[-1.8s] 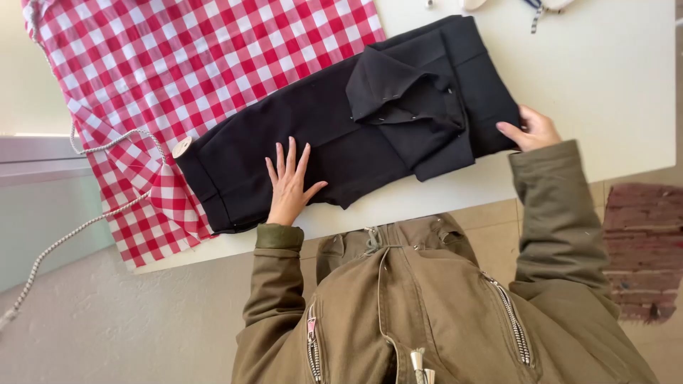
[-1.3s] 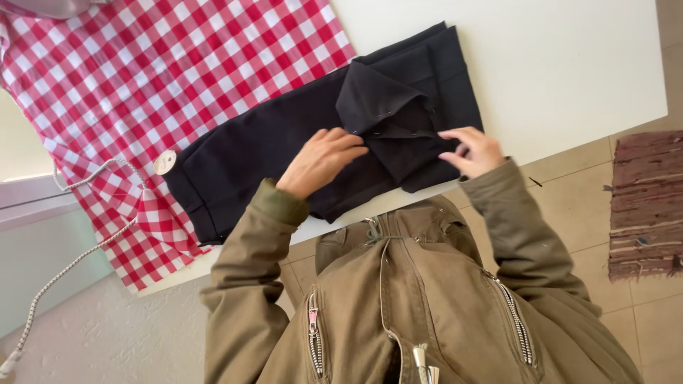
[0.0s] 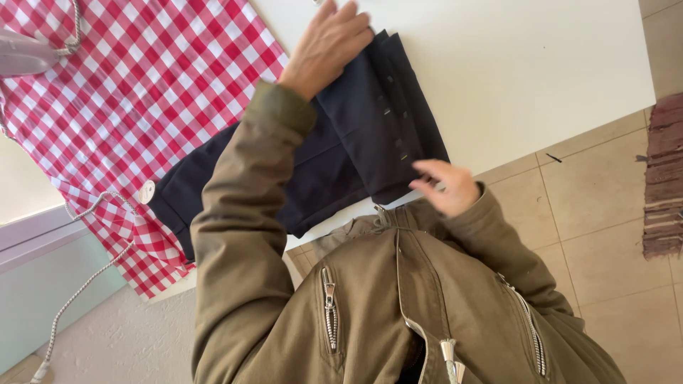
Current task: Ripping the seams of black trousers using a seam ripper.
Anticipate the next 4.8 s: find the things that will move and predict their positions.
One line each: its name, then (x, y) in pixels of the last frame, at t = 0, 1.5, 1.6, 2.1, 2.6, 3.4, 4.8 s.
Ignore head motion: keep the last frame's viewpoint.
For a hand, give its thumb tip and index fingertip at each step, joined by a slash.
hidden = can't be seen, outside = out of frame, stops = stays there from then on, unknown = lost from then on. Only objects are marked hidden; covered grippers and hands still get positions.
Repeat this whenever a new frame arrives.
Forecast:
black trousers: (320, 149) (302, 160) (301, 162) (312, 160) (320, 157) (326, 156) (338, 149)
left hand: (350, 44)/(355, 44) (313, 201)/(313, 196) (312, 201)/(312, 196) (307, 204)/(311, 197) (314, 196)/(304, 183) (293, 177)/(286, 165) (274, 380)/outside
right hand: (414, 186)/(417, 168) (355, 200)/(349, 194) (353, 205)/(348, 200) (500, 152)/(506, 139) (572, 107)/(580, 93) (370, 127)/(374, 126) (410, 98)/(411, 109)

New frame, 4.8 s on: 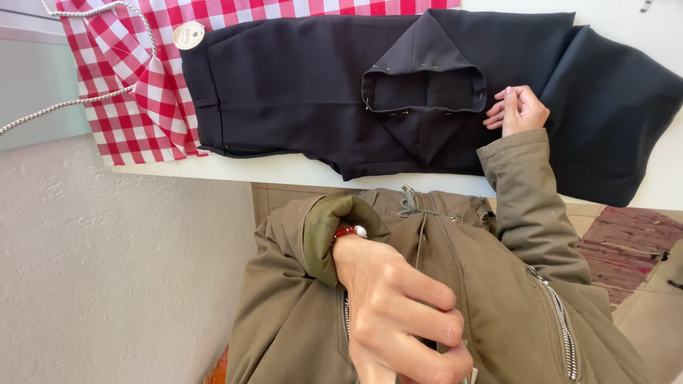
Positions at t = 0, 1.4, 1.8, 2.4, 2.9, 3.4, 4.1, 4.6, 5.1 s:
black trousers: (427, 98) (427, 98) (427, 98) (427, 98) (431, 95) (439, 92) (441, 93) (412, 94) (416, 95)
left hand: (445, 342)/(397, 349) (401, 376)/(401, 352) (404, 253)/(409, 268) (447, 148)/(453, 89) (396, 72)/(415, 40) (395, 11)/outside outside (330, 93)/(335, 94) (416, 156)/(419, 124)
right hand: (509, 86)/(498, 97) (510, 84)/(500, 95) (510, 83)/(499, 94) (508, 84)/(497, 94) (438, 116)/(441, 94) (434, 163)/(428, 158) (403, 184)/(387, 173) (474, 155)/(473, 148) (421, 120)/(434, 99)

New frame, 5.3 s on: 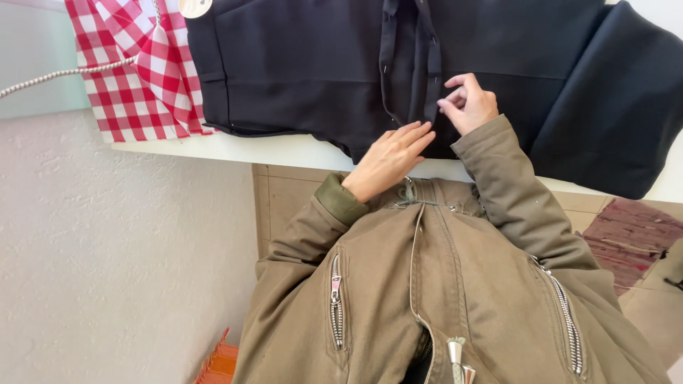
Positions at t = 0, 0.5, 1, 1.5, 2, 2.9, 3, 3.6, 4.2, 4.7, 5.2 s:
black trousers: (427, 80) (425, 75) (422, 73) (420, 70) (433, 74) (449, 67) (443, 74) (454, 68) (450, 69) (446, 73) (451, 76)
left hand: (421, 160)/(431, 130) (367, 115)/(368, 102) (378, 130)/(377, 121) (384, 126)/(382, 122) (391, 85)/(380, 76) (407, 71)/(399, 57) (411, 70)/(399, 47) (415, 39)/(406, 36) (409, 44)/(415, 45) (406, 44)/(409, 49) (417, 9)/outside
right hand: (440, 98)/(451, 84) (442, 95)/(447, 91) (437, 101)/(435, 94) (386, 117)/(386, 113) (405, 61)/(406, 57) unknown

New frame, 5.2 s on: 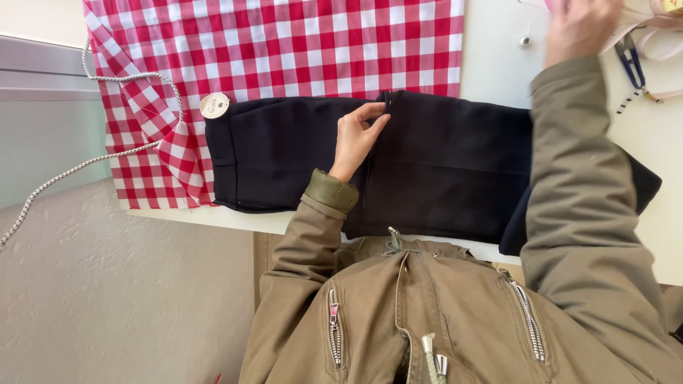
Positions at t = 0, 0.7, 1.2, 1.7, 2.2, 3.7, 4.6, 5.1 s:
black trousers: (416, 165) (415, 171) (414, 167) (408, 151) (421, 160) (399, 149) (416, 154) (422, 174)
left hand: (388, 117)/(383, 105) (385, 115)/(385, 106) (388, 126)/(387, 110) (435, 197)/(434, 151) (410, 151)/(408, 151) (419, 188)/(419, 160) (422, 191)/(419, 158) (437, 153)/(450, 144)
right hand: (557, 2)/outside (390, 110)/(393, 106) (549, 21)/(551, 18) (522, 37)/(525, 23) (422, 155)/(421, 149) (444, 100)/(459, 67) (514, 211)/(504, 204) (575, 219)/(568, 210)

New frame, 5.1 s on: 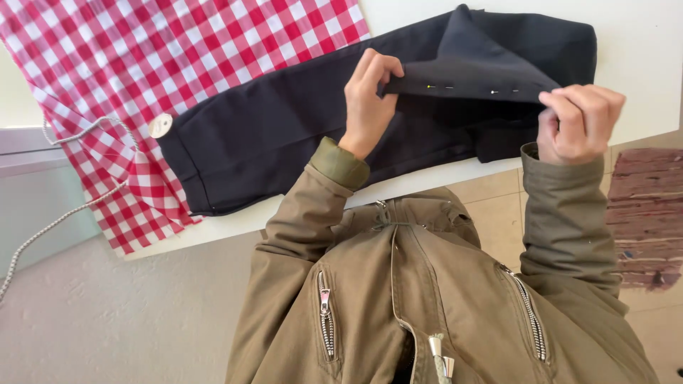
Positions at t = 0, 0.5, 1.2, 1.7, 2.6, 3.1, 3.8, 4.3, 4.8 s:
black trousers: (384, 117) (400, 110) (388, 104) (391, 94) (383, 102) (384, 100) (425, 99) (411, 95) (405, 97)
left hand: (392, 91)/(398, 76) (343, 99)/(341, 93) (374, 109)/(370, 113) (404, 128)/(387, 128) (381, 125)/(373, 111) (358, 121)/(356, 117) (372, 113)/(370, 94) (352, 115)/(349, 81) (326, 110)/(319, 92)
right hand: (556, 110)/(541, 101) (411, 166)/(400, 152) (362, 94)/(361, 92) (398, 123)/(393, 119) unknown

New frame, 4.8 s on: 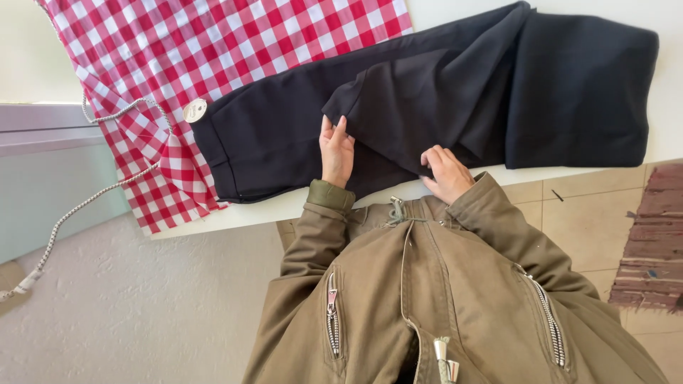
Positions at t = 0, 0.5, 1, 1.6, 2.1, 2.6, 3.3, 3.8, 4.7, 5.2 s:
left hand: (343, 119)/(338, 101) (339, 126)/(334, 115) (340, 125)/(335, 113) (353, 127)/(351, 124) stops
right hand: (423, 178)/(425, 163) (406, 169)/(413, 161) (407, 167)/(414, 160) (377, 161)/(361, 126) (379, 161)/(363, 127) (379, 162)/(362, 127) (378, 162)/(361, 128) (378, 162)/(365, 123) (379, 160)/(370, 115) (378, 163)/(366, 119)

